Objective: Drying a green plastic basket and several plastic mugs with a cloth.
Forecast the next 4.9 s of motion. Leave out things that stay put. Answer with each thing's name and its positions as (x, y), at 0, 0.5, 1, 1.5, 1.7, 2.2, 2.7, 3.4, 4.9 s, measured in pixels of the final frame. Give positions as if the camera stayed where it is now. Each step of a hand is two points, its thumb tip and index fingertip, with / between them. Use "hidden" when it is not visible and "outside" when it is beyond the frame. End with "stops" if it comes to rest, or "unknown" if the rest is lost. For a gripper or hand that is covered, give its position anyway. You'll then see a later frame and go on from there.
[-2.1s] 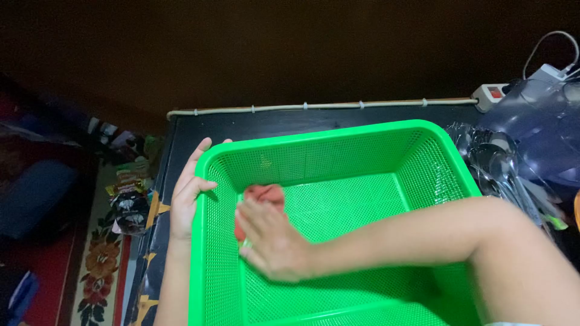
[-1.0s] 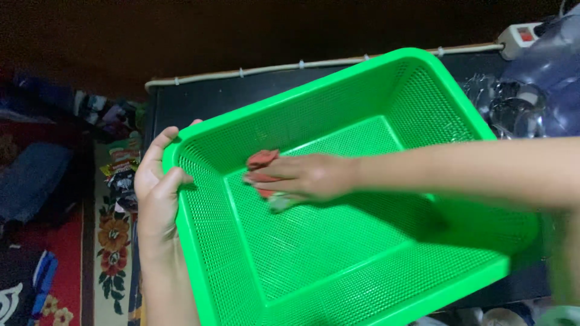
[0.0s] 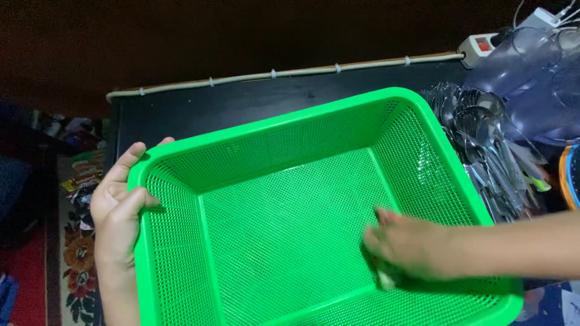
green plastic basket: (308, 222) (300, 211) (244, 179) outside (261, 20) outside (281, 149) (284, 167) (284, 186)
red and green cloth: (382, 249) (281, 221) outside (420, 62) (392, 72) outside (397, 16) (220, 178) (337, 212)
left hand: (152, 195)/(147, 148) (150, 190)/(137, 141) (48, 214)/outside (30, 61)/(19, 10) (107, 96)/(98, 98) outside (125, 99)/(140, 95) (154, 133)/(161, 122) (145, 135)/(156, 112)
right hand: (388, 232)/(363, 211) (291, 216)/(308, 221) (394, 8)/outside (399, 12)/(407, 13) (376, 52)/(382, 46) outside (390, 26)/outside (227, 202)/(208, 168) (345, 217)/(335, 197)

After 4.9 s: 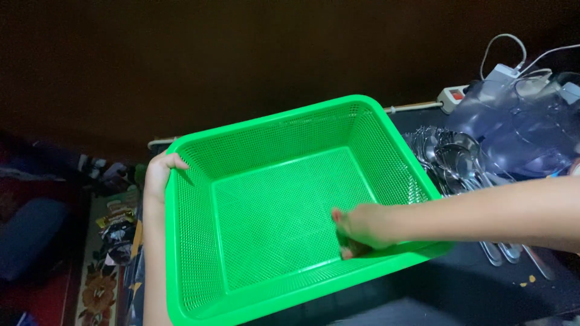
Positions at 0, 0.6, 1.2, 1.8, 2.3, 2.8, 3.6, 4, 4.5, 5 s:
green plastic basket: (295, 210) (302, 208) (300, 212) (303, 206) (300, 202) (299, 210) (308, 210) (302, 206) (281, 188) (317, 159)
red and green cloth: (343, 234) (230, 243) (229, 194) (278, 178) (326, 155) (231, 141) (366, 105) (389, 144) (419, 174) (346, 155)
left hand: (183, 163)/(192, 145) (194, 161)/(203, 145) (191, 162)/(201, 146) (187, 162)/(198, 145) (188, 162)/(197, 147) (192, 162)/(200, 147) (191, 161)/(201, 144) (186, 166)/(198, 145) (172, 164)/(177, 150) (222, 223)/(213, 180)
right hand: (350, 238)/(341, 220) (225, 248)/(225, 245) (238, 207)/(223, 203) (312, 197)/(276, 176) (345, 165)/(336, 152) (265, 170)/(242, 148) (372, 117)/(374, 94) (395, 159)/(397, 109) (426, 182)/(408, 157) (354, 162)/(355, 157)

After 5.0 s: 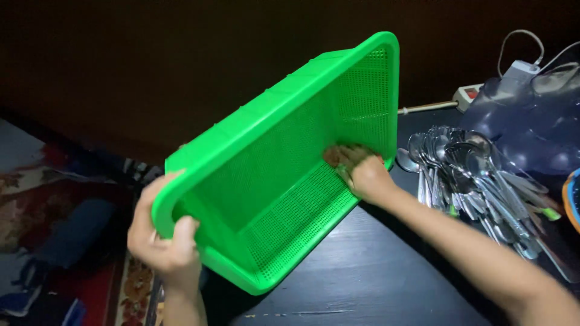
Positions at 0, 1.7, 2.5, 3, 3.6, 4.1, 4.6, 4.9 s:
green plastic basket: (281, 163) (241, 138) (224, 138) (230, 141) (240, 137) (243, 138) (239, 151) (266, 156)
red and green cloth: (339, 160) (342, 85) (271, 244) (300, 200) (329, 183) (286, 234) (344, 160) (352, 154)
left hand: (187, 220)/(181, 181) (227, 299)/(208, 293) (253, 247)/(246, 241) (250, 247)/(248, 246) (255, 248)/(254, 248) (180, 222)/(137, 200) (225, 253)/(184, 252) (215, 249)/(188, 241)
right hand: (346, 168)/(348, 163) (334, 119)/(333, 95) (283, 278)/(269, 260) (299, 220)/(293, 203) (340, 201)/(332, 182) (289, 273)/(279, 249) (355, 195)/(352, 182) (351, 193)/(379, 197)

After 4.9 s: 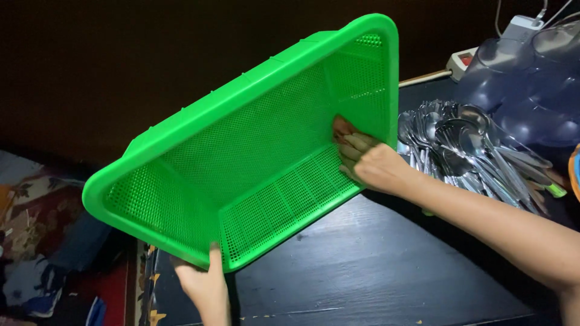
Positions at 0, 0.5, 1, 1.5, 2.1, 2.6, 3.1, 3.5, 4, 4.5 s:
green plastic basket: (254, 145) (254, 134) (259, 137) (252, 138) (254, 141) (238, 132) (185, 114) (184, 113) (206, 107) (224, 126)
red and green cloth: (344, 134) (320, 160) (275, 190) (326, 135) (249, 223) (258, 213) (312, 155) (251, 210) (265, 224) (17, 116)
left hand: (210, 244)/(182, 238) (209, 229)/(209, 231) (216, 228)/(211, 227) (213, 229)/(210, 227) (206, 225)/(113, 258) (129, 191)/(133, 134) (219, 227)/(220, 225) (222, 223)/(217, 222) (228, 221)/(226, 222) (233, 230)/(226, 218)
right hand: (346, 175)/(376, 177) (260, 223)/(251, 208) (271, 214)/(275, 209) (327, 143)/(331, 127) (248, 257)/(242, 228) (269, 241)/(274, 235) (312, 180)/(315, 177) (261, 232)/(268, 231) (266, 240)/(266, 236) (29, 92)/outside

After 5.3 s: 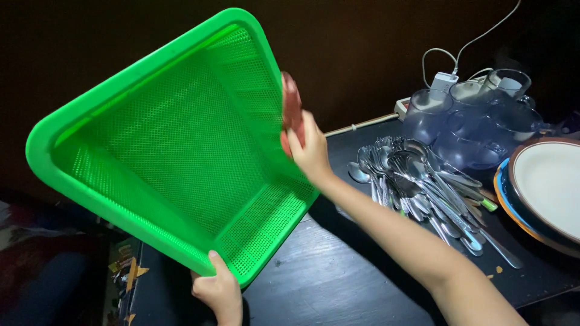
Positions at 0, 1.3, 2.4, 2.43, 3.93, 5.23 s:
green plastic basket: (181, 145) (236, 211) (230, 157) (220, 158) (236, 179) (171, 181)
red and green cloth: (292, 113) (189, 166) (301, 89) (286, 87) (350, 319) (338, 219)
left hand: (212, 251)/(208, 251) (185, 190)/(165, 185) (134, 202)/(107, 177) (132, 202)/(101, 174) (138, 148)/(136, 123) unknown
right hand: (289, 130)/(297, 112) (220, 164)/(208, 151) (320, 108)/(323, 81) (310, 108)/(313, 79) outside/(309, 285) (337, 214)/(337, 197)

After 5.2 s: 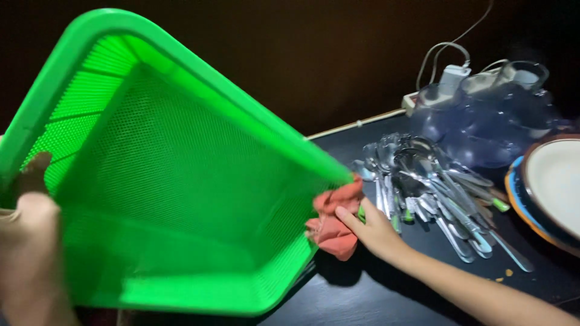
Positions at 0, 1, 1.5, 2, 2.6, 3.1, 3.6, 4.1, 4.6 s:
green plastic basket: (168, 181) (209, 197) (217, 195) (253, 167) stops
red and green cloth: (337, 220) (310, 180) (312, 167) (338, 206) (340, 219) (353, 226) (355, 234) (398, 130) (345, 151)
translucent purple plastic mug: hidden hidden hidden (472, 143) (472, 143) (460, 112) (266, 137) (288, 136) (307, 142)
right hand: (337, 215)/(336, 198) (288, 162)/(285, 160) (291, 150)/(289, 143) (337, 212)/(332, 173) (450, 152)/(462, 139) (443, 145)/(441, 137) (351, 223)/(361, 175) (394, 158)/(416, 133) (318, 212)/(329, 162)

